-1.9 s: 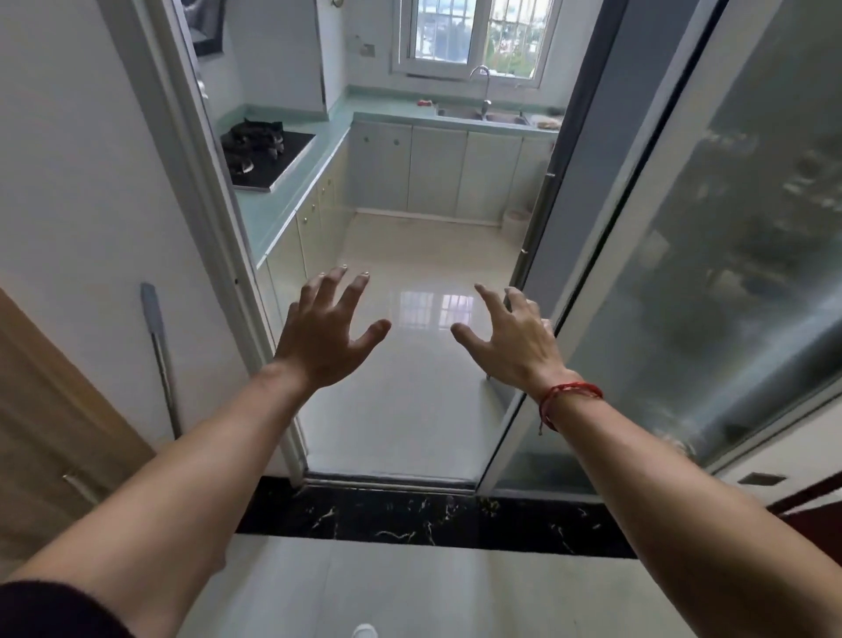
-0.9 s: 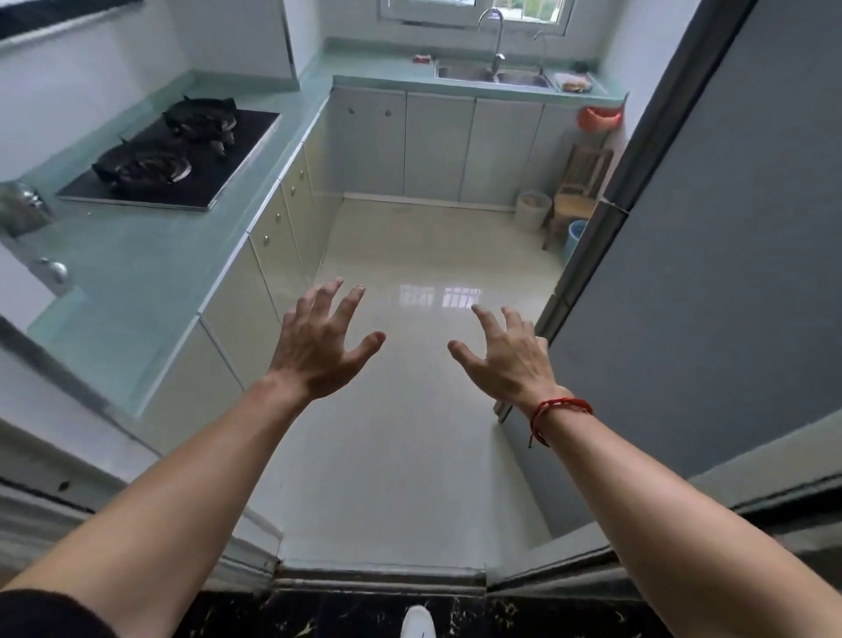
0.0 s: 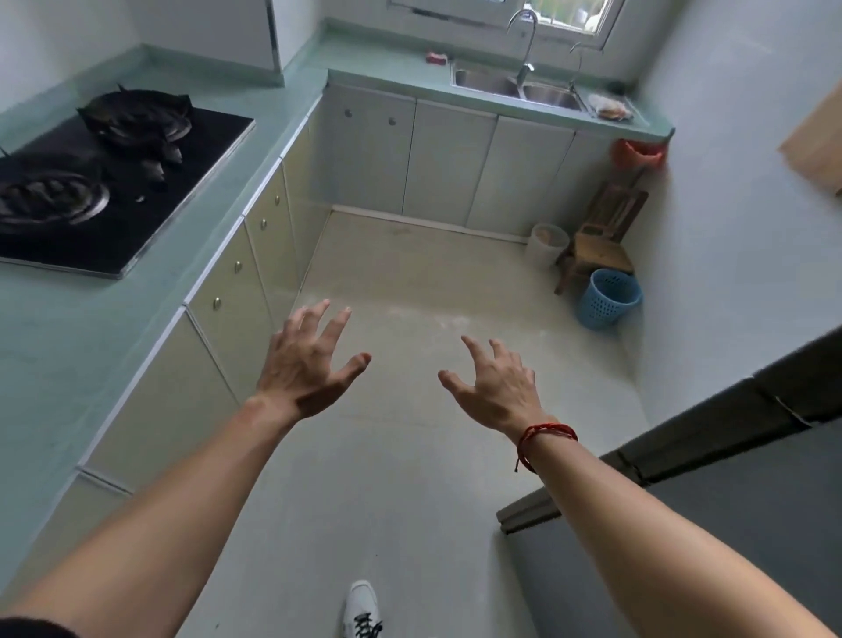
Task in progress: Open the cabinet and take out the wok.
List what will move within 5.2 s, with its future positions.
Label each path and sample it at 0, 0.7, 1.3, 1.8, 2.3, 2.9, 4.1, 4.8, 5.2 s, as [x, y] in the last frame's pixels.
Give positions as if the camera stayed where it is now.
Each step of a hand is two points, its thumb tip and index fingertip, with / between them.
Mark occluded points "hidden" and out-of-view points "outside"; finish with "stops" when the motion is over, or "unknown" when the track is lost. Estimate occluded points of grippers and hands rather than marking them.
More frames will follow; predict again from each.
pale green cabinet door: [164, 399] [164, 399] [164, 399] [164, 399] [164, 399] [174, 394] [246, 372] [261, 345] [258, 341]
left hand: [364, 355]/[343, 311] [263, 264]/[224, 252] [168, 372]/[98, 386] [114, 408]/[37, 424] [98, 457]/[43, 457] [98, 461]/[41, 458] [97, 452]/[40, 454] [102, 460]/[42, 458] [107, 461]/[43, 457]
right hand: [444, 369]/[467, 332] [318, 256]/[319, 230] [213, 310]/[190, 288] [170, 367]/[157, 345] [134, 424]/[124, 419] [107, 441]/[97, 426] [284, 374]/[283, 367] [305, 335]/[305, 314] [305, 329]/[303, 306]

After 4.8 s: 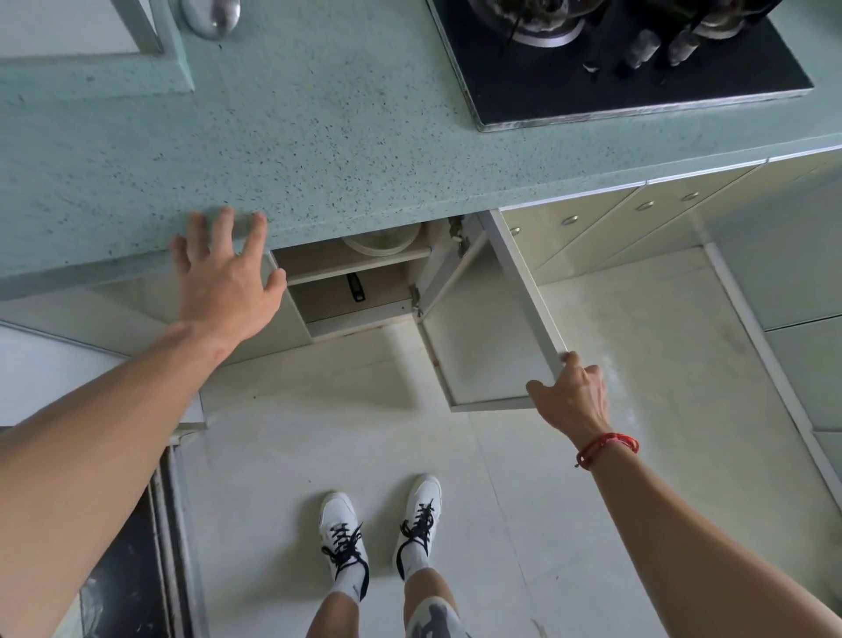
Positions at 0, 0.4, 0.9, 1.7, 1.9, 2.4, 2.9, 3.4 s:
pale green cabinet door: [489, 322] [493, 319] [536, 326] stops
black wok: [355, 285] [355, 285] [355, 285] [355, 285] [355, 285] [355, 285] [343, 256] [345, 265]
left hand: [276, 274]/[252, 222] [275, 281]/[253, 223] [278, 300]/[245, 251] [374, 321]/[348, 299] [370, 326]/[348, 307] [360, 303]/[345, 286] [349, 276]/[343, 276] [359, 292]/[362, 288]
right hand: [531, 384]/[561, 359] [539, 380]/[572, 353] [476, 328]/[518, 278] [423, 301]/[438, 266] [405, 317]/[416, 285] [372, 303]/[383, 282] [349, 287]/[354, 277] [364, 313]/[373, 301]

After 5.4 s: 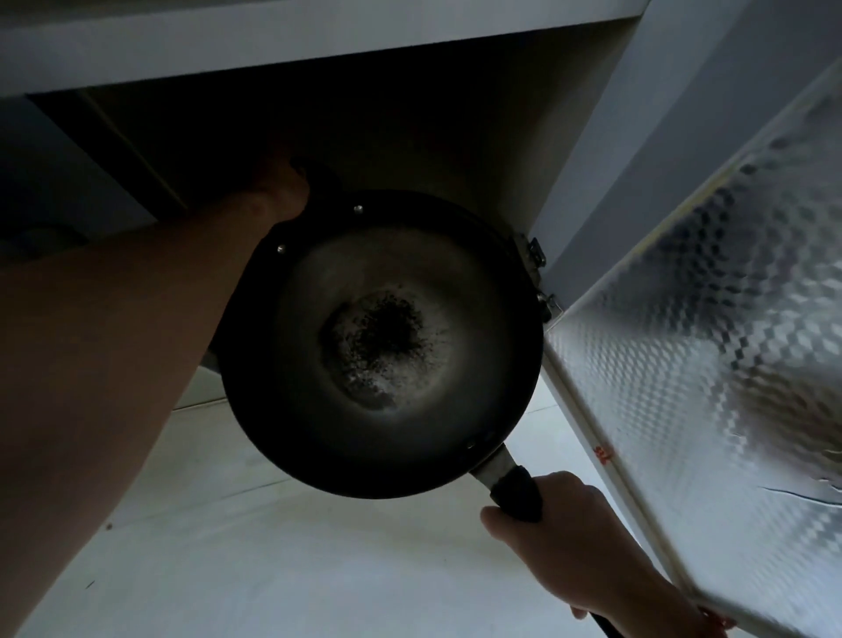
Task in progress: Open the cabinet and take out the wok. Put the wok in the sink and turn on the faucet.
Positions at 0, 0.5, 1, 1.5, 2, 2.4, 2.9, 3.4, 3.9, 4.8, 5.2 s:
black wok: [382, 345] [402, 388] [534, 603] hidden hidden hidden hidden hidden hidden hidden hidden
right hand: [490, 508]/[531, 539] [543, 578]/[593, 623] outside unknown

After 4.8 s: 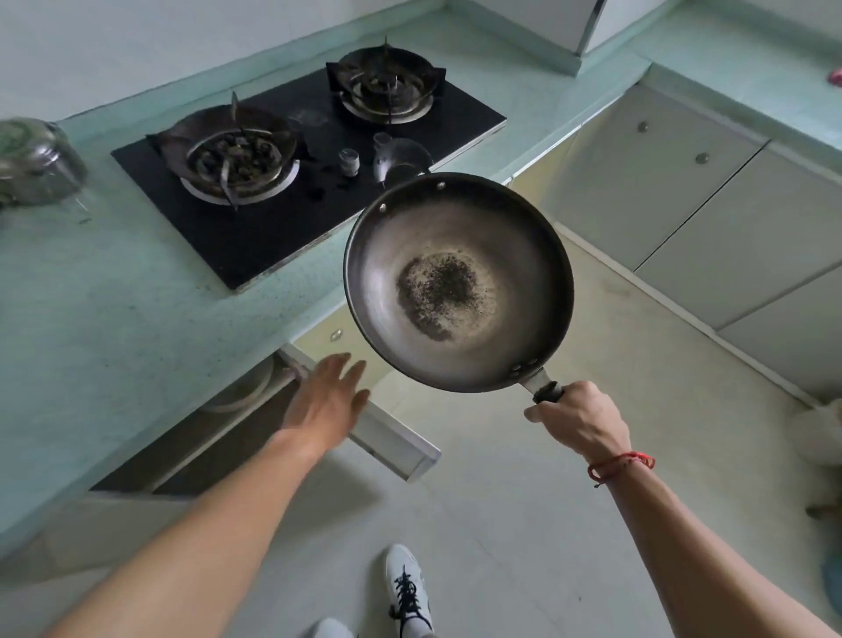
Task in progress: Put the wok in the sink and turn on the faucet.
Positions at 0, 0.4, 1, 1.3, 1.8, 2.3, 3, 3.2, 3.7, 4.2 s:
pale green cabinet door: [371, 428] [355, 410] [333, 421] [311, 432] [277, 461] [252, 461] [234, 455] [224, 460] stops
black wok: [458, 283] [444, 282] [391, 301] [347, 308] [279, 320] [250, 297] [236, 308] [222, 310] [213, 335] [208, 360]
left hand: [357, 395]/[349, 368] [424, 467]/[430, 445] [400, 504]/[392, 507] [352, 533]/[341, 539] [238, 551]/[237, 501] [141, 554]/[144, 483] [86, 520]/[80, 447] [72, 510]/[75, 442] [66, 502]/[73, 440] outside
right hand: [530, 412]/[547, 419] [512, 416]/[533, 424] [465, 432]/[487, 438] [429, 441]/[453, 447] [373, 453]/[402, 456] [350, 425]/[379, 430] [330, 426]/[355, 430] [321, 428]/[347, 431] [317, 437]/[344, 437] [334, 445]/[362, 441]

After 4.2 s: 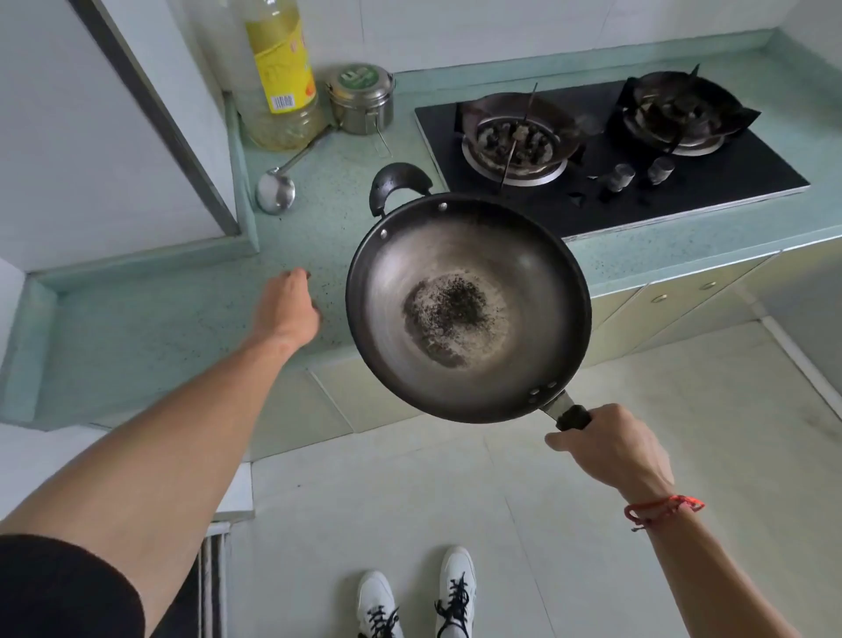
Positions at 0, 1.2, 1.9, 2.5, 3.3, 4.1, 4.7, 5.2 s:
black wok: [468, 308] [695, 351] outside outside outside outside outside outside
left hand: [304, 302]/[301, 275] [585, 185]/[579, 213] [816, 286]/[799, 331] outside outside outside outside outside
right hand: [550, 435]/[580, 446] outside outside unknown

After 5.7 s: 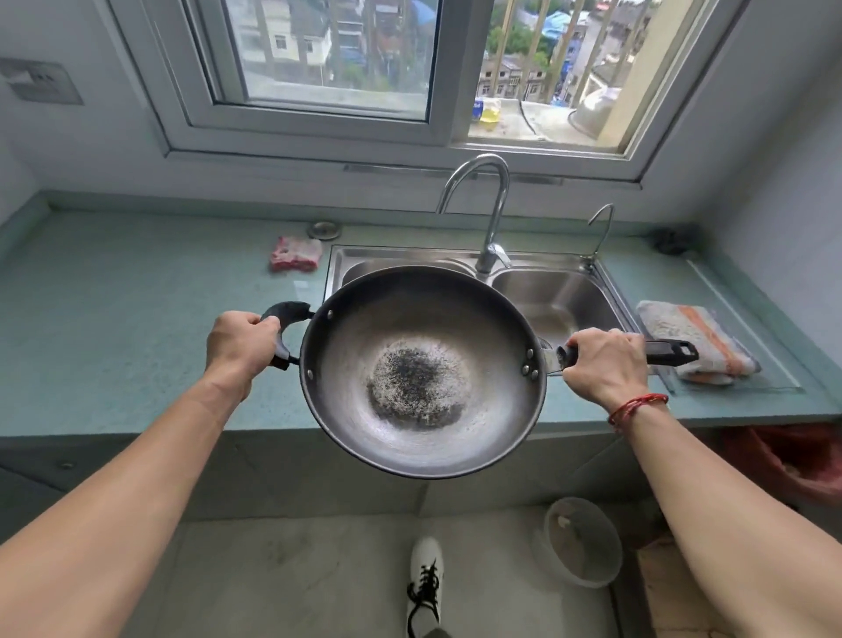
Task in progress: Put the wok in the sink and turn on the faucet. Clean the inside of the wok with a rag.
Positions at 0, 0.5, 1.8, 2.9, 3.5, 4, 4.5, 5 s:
black wok: [422, 372] [429, 301] [405, 308] [401, 302] stops
pink and white rag: [296, 254] [296, 254] [296, 254] [299, 254] [308, 242] [338, 264] [353, 275] [374, 284]
left hand: [273, 326]/[281, 346] [321, 274]/[329, 285] [316, 285]/[324, 291] [302, 252]/[284, 253] [307, 239]/[305, 237] [336, 260]/[337, 256] [350, 269]/[352, 268] [374, 281]/[373, 278]
right hand: [576, 359]/[572, 361] [537, 294]/[531, 294] [503, 311]/[496, 308] [487, 301]/[487, 291] [494, 263]/[491, 267] [505, 261]/[496, 263] [504, 257]/[497, 259] [467, 267]/[464, 276]

